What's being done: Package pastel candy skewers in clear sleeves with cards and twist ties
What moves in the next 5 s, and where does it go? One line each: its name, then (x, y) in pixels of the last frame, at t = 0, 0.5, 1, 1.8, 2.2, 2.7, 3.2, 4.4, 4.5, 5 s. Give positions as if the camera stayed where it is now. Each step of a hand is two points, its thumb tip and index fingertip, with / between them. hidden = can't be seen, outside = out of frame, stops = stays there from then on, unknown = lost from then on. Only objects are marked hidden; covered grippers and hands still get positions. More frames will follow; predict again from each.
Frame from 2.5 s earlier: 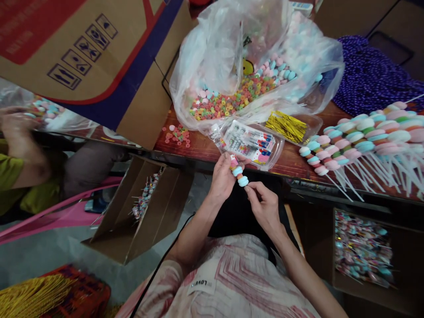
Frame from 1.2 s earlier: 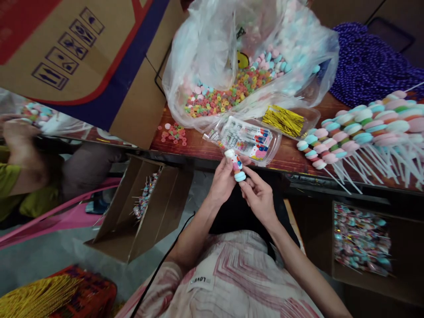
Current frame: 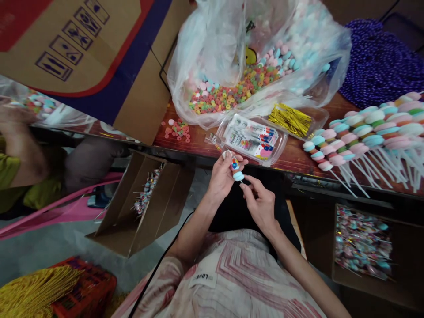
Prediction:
pastel candy skewer: (236, 170) (237, 162) (234, 165) (233, 156) (227, 151) (225, 149) (229, 148) (232, 133) (234, 134) (257, 145)
clear printed sleeve: (227, 155) (232, 155) (230, 158) (233, 156) (229, 154) (227, 154) (229, 148) (233, 130) (234, 131) (259, 142)
gold twist tie: hidden hidden hidden hidden hidden hidden hidden (290, 99) (297, 95) (251, 160)
left hand: (233, 150)/(235, 156) (231, 151)/(240, 157) (233, 154)/(238, 160) (246, 165)/(245, 165) (238, 160)/(246, 164) (229, 156)/(237, 157) (240, 163)/(244, 161) (231, 146)/(230, 151) (232, 146)/(229, 149) (255, 162)/(246, 162)
right hand: (243, 185)/(240, 175) (246, 176)/(244, 182) (242, 178)/(242, 186) (237, 168)/(238, 177) (240, 181)/(240, 190) (240, 180)/(239, 188) (244, 168)/(239, 176) (294, 91)/(293, 90) (287, 101)/(293, 93) (257, 161)/(258, 165)

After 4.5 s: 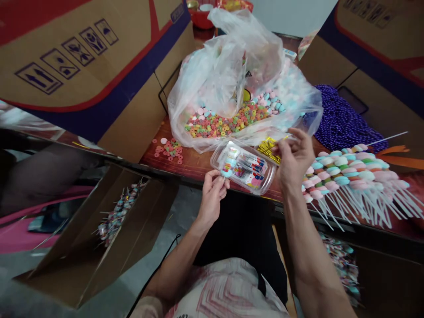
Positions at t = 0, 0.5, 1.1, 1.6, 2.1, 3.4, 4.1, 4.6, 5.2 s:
pastel candy skewer: (229, 164) (250, 178) (255, 188) (242, 184) (255, 191) hidden hidden hidden hidden
clear printed sleeve: (229, 162) (252, 175) (256, 185) (244, 181) (257, 187) hidden hidden hidden hidden
gold twist tie: (285, 139) (244, 193) (246, 206) (242, 203) (248, 211) hidden hidden hidden hidden
clear printed sleeve: hidden hidden hidden hidden hidden (240, 174) (250, 191) (246, 199) (256, 206)
left hand: (226, 177)/(223, 178) (248, 196)/(239, 193) (249, 205)/(244, 204) (243, 200)/(237, 200) (248, 204)/(250, 204) (243, 174)/(236, 171) (253, 196)/(243, 205) (251, 196)/(243, 201) (257, 200)/(250, 202)
right hand: (277, 142)/(281, 136) (250, 194)/(250, 197) (245, 206)/(249, 208) (249, 206)/(241, 204) (254, 210)/(250, 216) (293, 236)/(288, 234) (265, 195)/(262, 199) (265, 203)/(265, 217) (274, 209)/(270, 227)

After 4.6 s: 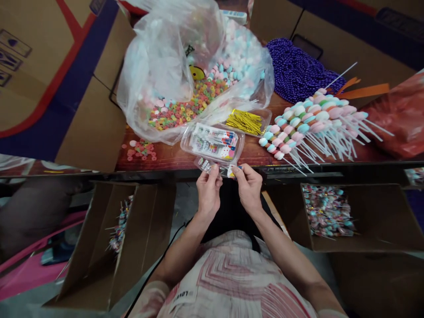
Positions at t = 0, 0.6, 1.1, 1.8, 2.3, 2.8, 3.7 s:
pastel candy skewer: (272, 148) (272, 148) (272, 149) (263, 157) (241, 170) (235, 173) (225, 173)
clear printed sleeve: (218, 169) (228, 172) (219, 163) (207, 161) (203, 161) (201, 161) (207, 165)
left hand: (219, 164)/(217, 172) (223, 165)/(222, 170) (211, 158)/(210, 161) (196, 154)/(200, 160) (196, 155)/(197, 158) (194, 155)/(196, 158) (196, 158)/(204, 163)
right hand: (235, 167)/(240, 180) (246, 170)/(248, 187) (272, 159)/(269, 155) (278, 168)/(273, 168) (261, 177)/(256, 176) (254, 182)/(248, 183) (244, 184)/(238, 184)

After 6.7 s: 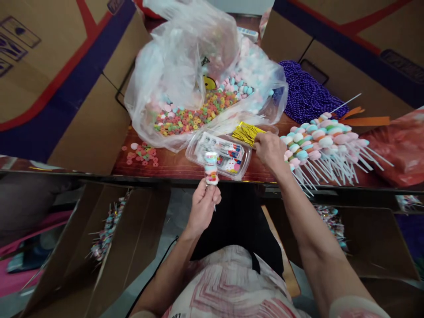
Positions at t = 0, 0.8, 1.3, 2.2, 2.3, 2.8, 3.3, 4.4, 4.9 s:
pastel candy skewer: (211, 170) (216, 164) (230, 170) (232, 178) (226, 174) (225, 174) (228, 185) hidden hidden
clear printed sleeve: (211, 166) (216, 161) (231, 166) (234, 174) (227, 171) (226, 169) (228, 182) hidden hidden
gold twist tie: hidden (255, 155) (221, 184) (226, 194) (224, 193) (224, 193) (225, 202) hidden hidden
left hand: (214, 182)/(215, 183) (214, 175)/(210, 176) (226, 186)/(222, 189) (227, 193)/(224, 189) (225, 190)/(223, 190) (226, 192)/(221, 193) (211, 196)/(225, 209) (220, 158)/(218, 159) (221, 159)/(219, 160)
right hand: (258, 144)/(253, 145) (254, 156)/(252, 158) (228, 188)/(231, 193) (228, 192)/(227, 196) (228, 192)/(228, 197) (226, 196)/(220, 198) (230, 200)/(227, 206) (287, 213)/(286, 209) (240, 172)/(236, 170)

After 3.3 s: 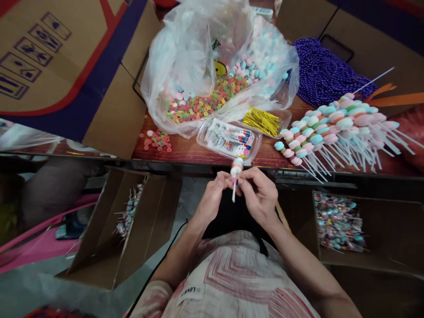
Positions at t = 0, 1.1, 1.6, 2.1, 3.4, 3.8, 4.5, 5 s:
pastel candy skewer: (288, 153) (288, 153) (288, 153) (288, 153) (288, 153) (288, 153) (285, 153) (268, 166)
clear printed sleeve: hidden (231, 150) (231, 150) (229, 158) (233, 175) (245, 175) (236, 163) (228, 162)
left hand: (222, 173)/(235, 188) (230, 144)/(228, 145) (230, 145)/(229, 145) (226, 155)/(227, 155) (230, 167)/(226, 170) (240, 167)/(236, 171) (226, 156)/(227, 163) (220, 155)/(221, 162)
right hand: (240, 178)/(237, 184) (298, 197)/(297, 195) (250, 155)/(246, 154) (230, 170)/(233, 154) (249, 175)/(250, 185) (267, 172)/(265, 189) (301, 167)/(297, 168) (289, 176)/(283, 176)

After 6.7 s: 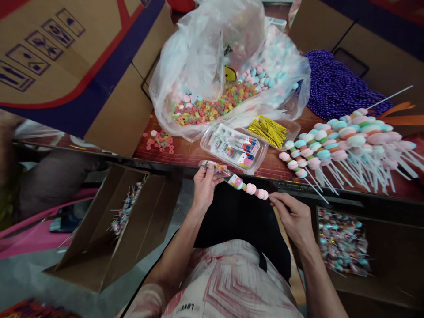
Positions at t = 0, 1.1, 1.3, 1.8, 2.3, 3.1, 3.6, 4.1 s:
pastel candy skewer: (250, 188) (241, 185) (238, 184) (229, 173) (222, 165) (218, 151) (227, 152) (228, 154)
clear printed sleeve: (222, 173) (224, 172) (228, 174) (229, 173) (224, 169) (218, 149) (227, 150) (229, 152)
left hand: (214, 162)/(217, 168) (220, 165)/(225, 169) (235, 174)/(234, 174) (234, 173)/(236, 174) (230, 175)/(234, 175) (223, 164)/(228, 164) (227, 167)/(225, 172) (228, 171)/(228, 171)
right hand: (272, 199)/(267, 198) (258, 199)/(254, 203) (253, 198)/(247, 200) (244, 201)/(244, 211) (234, 194)/(232, 202) (275, 136)/(271, 138) (274, 132)/(274, 132) (274, 130)/(274, 130)

